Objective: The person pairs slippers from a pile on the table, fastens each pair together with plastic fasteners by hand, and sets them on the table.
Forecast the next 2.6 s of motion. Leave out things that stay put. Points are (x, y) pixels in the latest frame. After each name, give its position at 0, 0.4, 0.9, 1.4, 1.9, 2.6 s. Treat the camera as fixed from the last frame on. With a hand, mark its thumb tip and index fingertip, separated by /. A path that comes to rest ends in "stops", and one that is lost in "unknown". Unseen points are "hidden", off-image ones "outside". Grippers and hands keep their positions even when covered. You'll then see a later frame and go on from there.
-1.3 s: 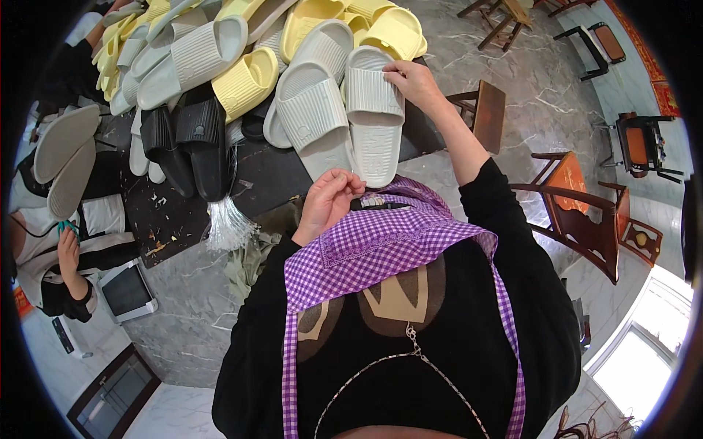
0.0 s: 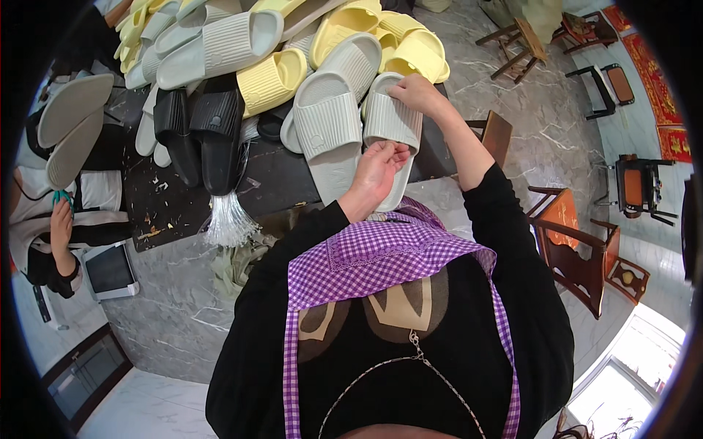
left hand: (390, 142)/(396, 144) (395, 135)/(398, 128) (394, 137)/(398, 128) (387, 144)/(397, 144) (367, 163)/(375, 164) (341, 140)/(346, 143)
right hand: (389, 90)/(398, 94) (390, 88)/(403, 89) (393, 88)/(400, 87) (396, 86)/(400, 85) (386, 92)/(389, 89) (380, 92)/(382, 89)

